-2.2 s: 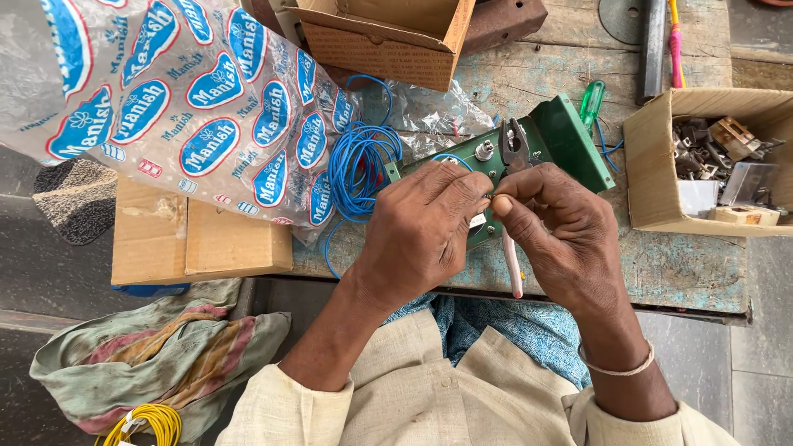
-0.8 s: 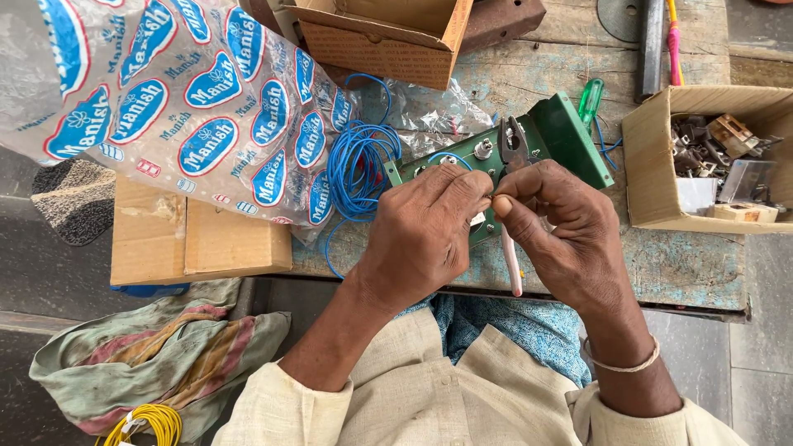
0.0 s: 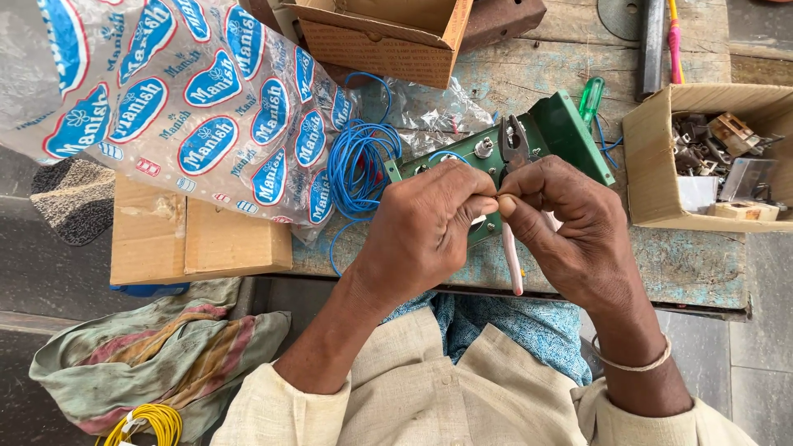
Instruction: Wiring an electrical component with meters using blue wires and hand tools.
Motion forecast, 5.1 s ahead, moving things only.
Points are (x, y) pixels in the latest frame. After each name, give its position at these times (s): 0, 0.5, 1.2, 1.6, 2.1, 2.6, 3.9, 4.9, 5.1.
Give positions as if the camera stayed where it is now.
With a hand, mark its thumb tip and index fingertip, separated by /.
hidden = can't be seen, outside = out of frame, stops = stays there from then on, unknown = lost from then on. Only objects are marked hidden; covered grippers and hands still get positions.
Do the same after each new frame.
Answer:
green metal meter panel: (514, 159) (514, 159) (514, 159) (514, 159) (514, 159) (490, 176) stops
left hand: (491, 202)/(487, 195) (479, 189)/(479, 211) (479, 197)/(476, 207) (479, 201)/(471, 205) (452, 190)/(452, 198) (435, 196)/(435, 199) (441, 224)/(436, 209) (441, 224)/(437, 190) (437, 216)/(437, 188)
right hand: (500, 203)/(506, 200) (492, 208)/(498, 201) (501, 195)/(491, 202) (497, 192)/(490, 210) (479, 201)/(473, 195) (442, 233)/(450, 219) (448, 234)/(453, 216) (450, 235)/(451, 219) (449, 241)/(452, 220)

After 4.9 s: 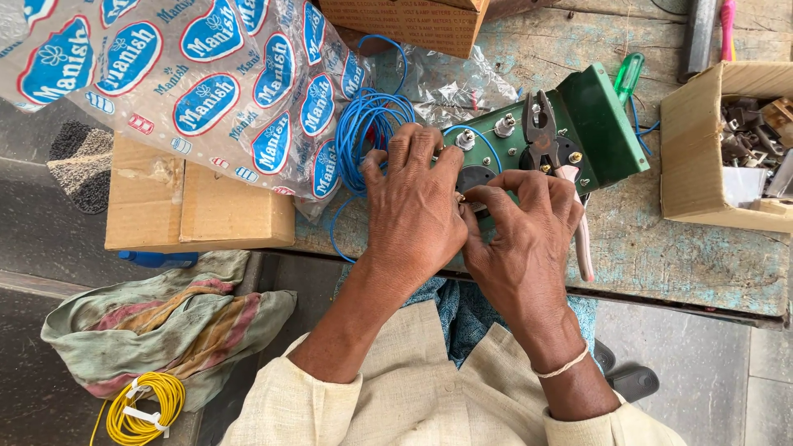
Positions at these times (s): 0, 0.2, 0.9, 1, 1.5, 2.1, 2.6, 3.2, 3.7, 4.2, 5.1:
blue wire: (368, 133) (366, 129) (369, 125) (369, 124) (369, 121) (365, 125) (367, 122) stops
green metal meter panel: (520, 155) (519, 155) (527, 156) (529, 159) (526, 161) (516, 164) (517, 161) (507, 155) (502, 152) (500, 153) (506, 158)
small metal washer: hidden hidden hidden hidden hidden hidden hidden (523, 205) (445, 196) stops
left hand: (458, 203)/(456, 167) (453, 195)/(456, 164) (452, 187)/(423, 119) (453, 188)/(425, 119) (443, 186)/(422, 122) (436, 190)/(411, 123) (438, 190)/(413, 125) (436, 191)/(415, 136) (436, 191)/(415, 139) (431, 189)/(417, 141) (434, 192)/(427, 174)
right hand: (467, 215)/(468, 198) (464, 222)/(470, 199) (471, 219)/(478, 196) (487, 213)/(493, 192) (608, 143)/(627, 115) (567, 235)/(564, 219) (549, 224)/(567, 221) (533, 208)/(536, 210) (455, 196)/(451, 186) (453, 196)/(447, 186) (564, 236)/(565, 227)

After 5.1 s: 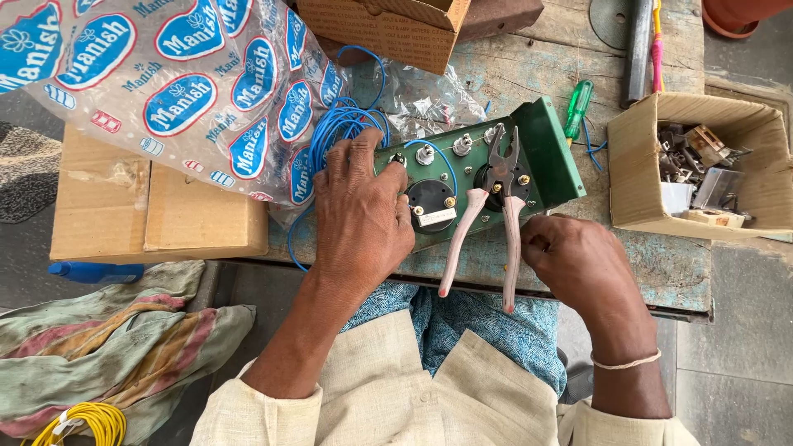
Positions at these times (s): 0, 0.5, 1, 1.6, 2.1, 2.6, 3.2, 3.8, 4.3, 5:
small brass nut: hidden (466, 222) (417, 214) (414, 208) (416, 207) stops
right hand: (523, 247)/(523, 239) (470, 225)/(476, 217) (424, 217)/(426, 202) (420, 216)/(423, 207) (419, 214)/(430, 210) (419, 220)/(427, 204) (414, 230)/(429, 203) (422, 222)/(435, 211) (419, 218)/(430, 204) (414, 214)/(429, 208)

